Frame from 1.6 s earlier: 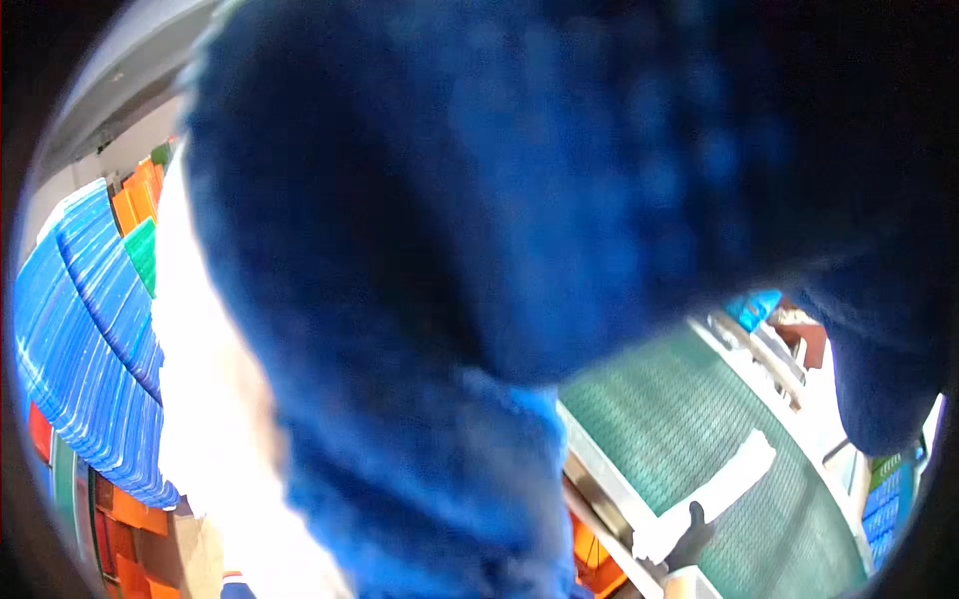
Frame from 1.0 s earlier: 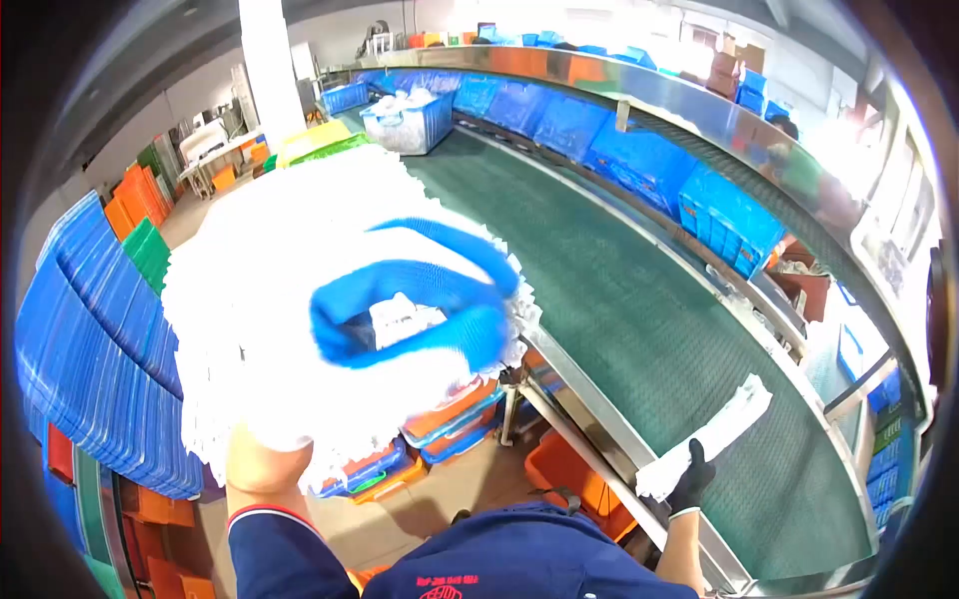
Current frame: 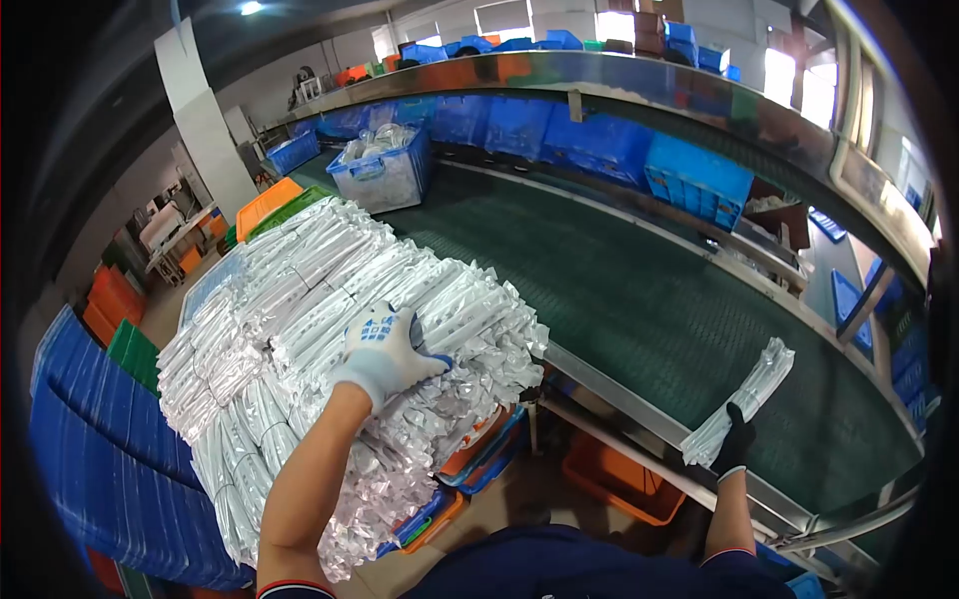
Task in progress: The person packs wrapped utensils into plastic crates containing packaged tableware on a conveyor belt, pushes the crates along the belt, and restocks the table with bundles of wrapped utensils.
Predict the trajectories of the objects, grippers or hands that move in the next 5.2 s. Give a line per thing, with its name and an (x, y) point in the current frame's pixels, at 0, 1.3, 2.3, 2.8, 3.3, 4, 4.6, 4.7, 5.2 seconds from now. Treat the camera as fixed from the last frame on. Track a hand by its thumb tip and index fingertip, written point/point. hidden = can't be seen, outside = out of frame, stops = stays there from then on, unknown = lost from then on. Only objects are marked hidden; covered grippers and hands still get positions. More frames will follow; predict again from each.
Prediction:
bundle of wrapped utensils: (742, 401) (705, 361) (664, 234) stops
translucent blue crate of tableware: (381, 168) (381, 168) (381, 168) (545, 209) (593, 255) (628, 279) stops
bundle of wrapped utensils: hidden hidden hidden hidden hidden hidden (435, 397) (419, 408) (460, 420)
left hand: (447, 370)/(407, 322) (466, 383)/(423, 323) (474, 387)/(426, 330) (471, 390)/(426, 332) (477, 397)/(427, 339) (443, 384)/(422, 327) (434, 438)/(400, 381) (402, 418)/(370, 373) (397, 378)/(368, 329)
right hand: (733, 405)/(731, 407) (705, 363)/(693, 368) (493, 204)/(492, 188) (479, 232)/(489, 221) (648, 258)/(647, 262) (761, 340)/(755, 341) (470, 404)/(412, 344) (470, 404)/(410, 345) (544, 424)/(521, 378)

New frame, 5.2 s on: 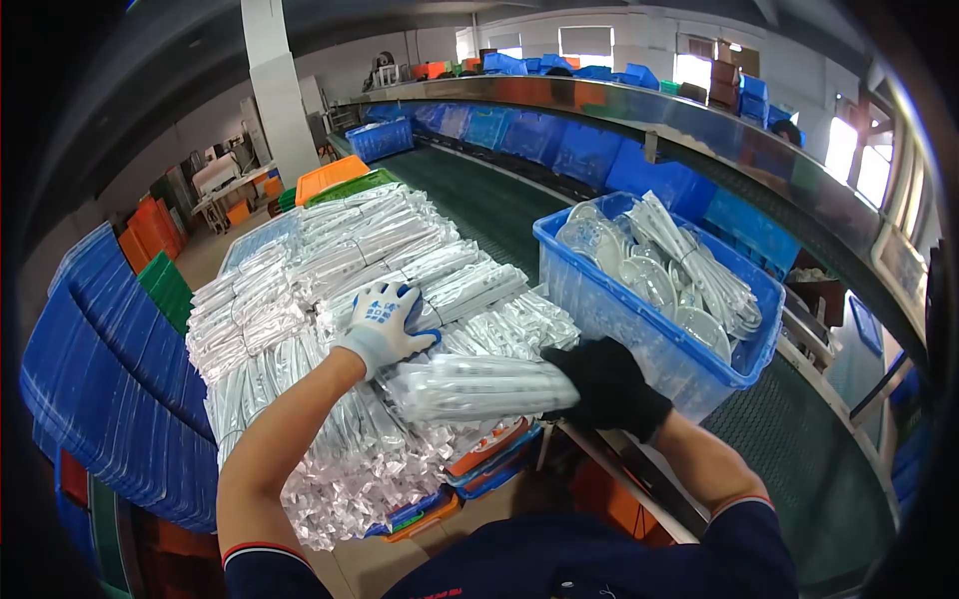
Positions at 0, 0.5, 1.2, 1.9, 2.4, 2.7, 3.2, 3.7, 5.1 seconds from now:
bundle of wrapped utensils: (482, 386) (629, 422) (612, 418) (623, 404) (675, 351) (738, 328) (711, 378) (731, 407) (744, 469)
bundle of wrapped utensils: (457, 297) (457, 297) (457, 297) (457, 297) (457, 297) (457, 297) (521, 309) (528, 323) (520, 313)
left hand: (432, 339)/(415, 289) (438, 338)/(424, 288) (442, 337)/(430, 290) (462, 337)/(443, 282) (463, 332)/(445, 279) (467, 337)/(448, 287) (470, 343)/(477, 293) (471, 350)/(491, 300) (484, 341)/(480, 301)
right hand: (560, 409)/(549, 360) (644, 460)/(656, 424) (635, 446)/(643, 427) (633, 424)/(643, 394) (661, 386)/(673, 368) (699, 353)/(713, 340) (708, 378)/(712, 369) (741, 397)/(731, 395) (769, 449)/(753, 448)

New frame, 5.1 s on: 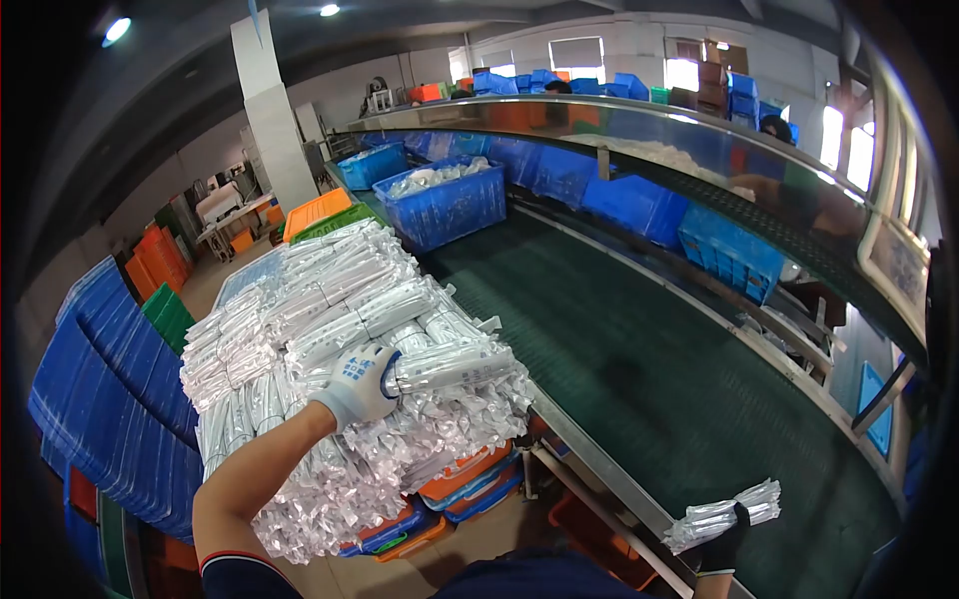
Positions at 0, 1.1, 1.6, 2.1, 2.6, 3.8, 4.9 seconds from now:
bundle of wrapped utensils: (724, 517) (621, 325) (512, 196) (596, 210) stops
dark blue crate of tableware: (442, 204) (442, 204) (442, 204) (442, 204) (442, 204) (561, 244) (593, 250)
bundle of wrapped utensils: (427, 368) (428, 366) (445, 356) (434, 372) (570, 324) (720, 312) hidden
light blue crate of tableware: hidden hidden (716, 261) (716, 261) (730, 387) (709, 340) (693, 341)
left hand: (395, 395)/(394, 356) (394, 399)/(394, 356) (398, 403)/(398, 354) (395, 399)/(398, 354) (527, 364)/(536, 333) (570, 350)/(591, 315) (513, 229)/(527, 219)
right hand: (744, 504)/(726, 500) (603, 288)/(585, 293) (519, 184)/(519, 178) (629, 341)/(646, 310) (743, 419)/(750, 437) (673, 344)/(689, 331) (694, 297)/(697, 321)

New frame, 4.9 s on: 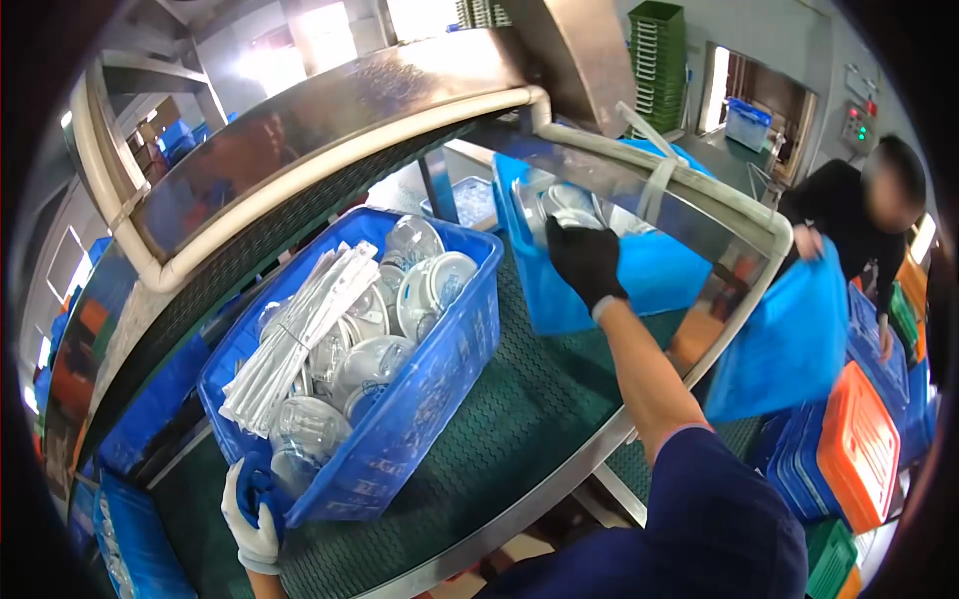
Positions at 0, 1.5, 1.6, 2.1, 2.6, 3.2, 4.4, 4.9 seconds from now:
dark blue crate of tableware: (357, 367) (236, 397) (238, 430) (304, 403) (316, 410) (335, 401) (140, 372) (140, 372)
light blue crate of tableware: (599, 247) (465, 222) (465, 222) (465, 222) (465, 222) hidden hidden hidden
bundle of wrapped utensils: hidden hidden hidden hidden hidden hidden (296, 565) (219, 558)
left hand: (266, 497)/(248, 460) (205, 453)/(182, 427) (197, 463)/(175, 445) unknown
right hand: (548, 225)/(560, 243) (347, 383)/(377, 402) (359, 373)/(378, 382) (377, 341)/(389, 324) (387, 342)/(396, 327) (398, 335)/(404, 317) outside/(319, 596) (239, 596)/(242, 593)

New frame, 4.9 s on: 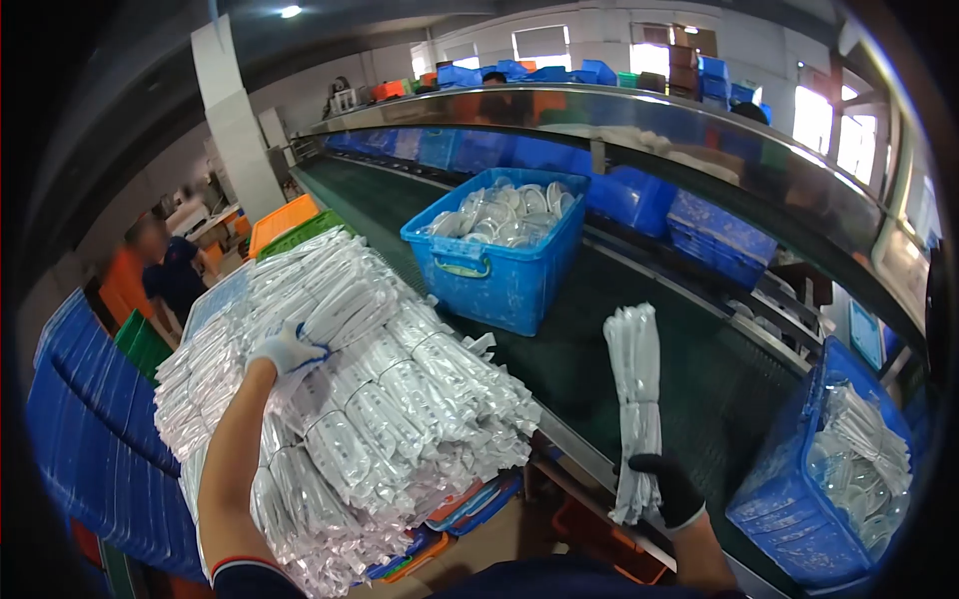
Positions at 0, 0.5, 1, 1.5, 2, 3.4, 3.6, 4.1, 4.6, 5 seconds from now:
bundle of wrapped utensils: (635, 412) (616, 236) (643, 243) (643, 243) (643, 243) hidden hidden hidden hidden hidden
light blue crate with green handle: (501, 247) (501, 247) (595, 298) (662, 339) (758, 417) (837, 587) stops
bundle of wrapped utensils: (333, 319) (338, 319) (330, 319) (315, 323) (327, 314) (404, 273) (473, 315) (596, 439) (611, 458) (610, 454)
bundle of wrapped utensils: hidden hidden hidden hidden hidden (321, 298) (321, 298) (343, 293) (344, 289) (357, 302)
left hand: (321, 353)/(296, 319) (331, 357)/(299, 322) (329, 357)/(297, 316) (316, 349)/(294, 313) (318, 338)/(298, 302) (408, 306)/(404, 275) (413, 304)/(406, 270) (333, 315)/(324, 295) (336, 317)/(330, 295) (340, 326)/(337, 296)
right hand: (636, 462)/(627, 454) (618, 231)/(611, 243) (693, 282)/(694, 275) (760, 356)/(762, 356) (801, 467)/(801, 466) (431, 340)/(434, 304) (460, 342)/(450, 331) (597, 433)/(579, 434) (613, 455)/(598, 454) (609, 453)/(599, 452)

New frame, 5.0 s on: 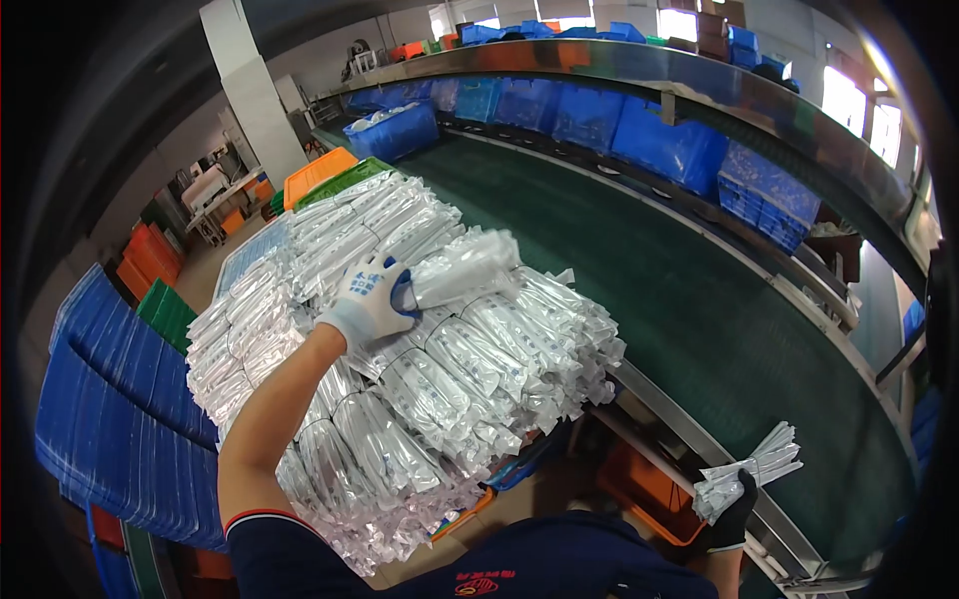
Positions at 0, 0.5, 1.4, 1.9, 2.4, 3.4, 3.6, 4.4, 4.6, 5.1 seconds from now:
bundle of wrapped utensils: (437, 279) (436, 266) (463, 278) (468, 273) (459, 271) (470, 302) (466, 305) (457, 310) stops
left hand: (407, 315)/(400, 268) (412, 302)/(405, 245) (426, 309)/(416, 263) (427, 308)/(415, 264) (428, 303)/(415, 261) (449, 337)/(422, 293) (447, 340)/(422, 299) stops
right hand: (747, 472)/(732, 468) (747, 473)/(733, 471) (733, 482)/(725, 472) (730, 481)/(724, 471) (731, 483)/(725, 471) (729, 492)/(718, 483) (731, 493)/(720, 479) stops

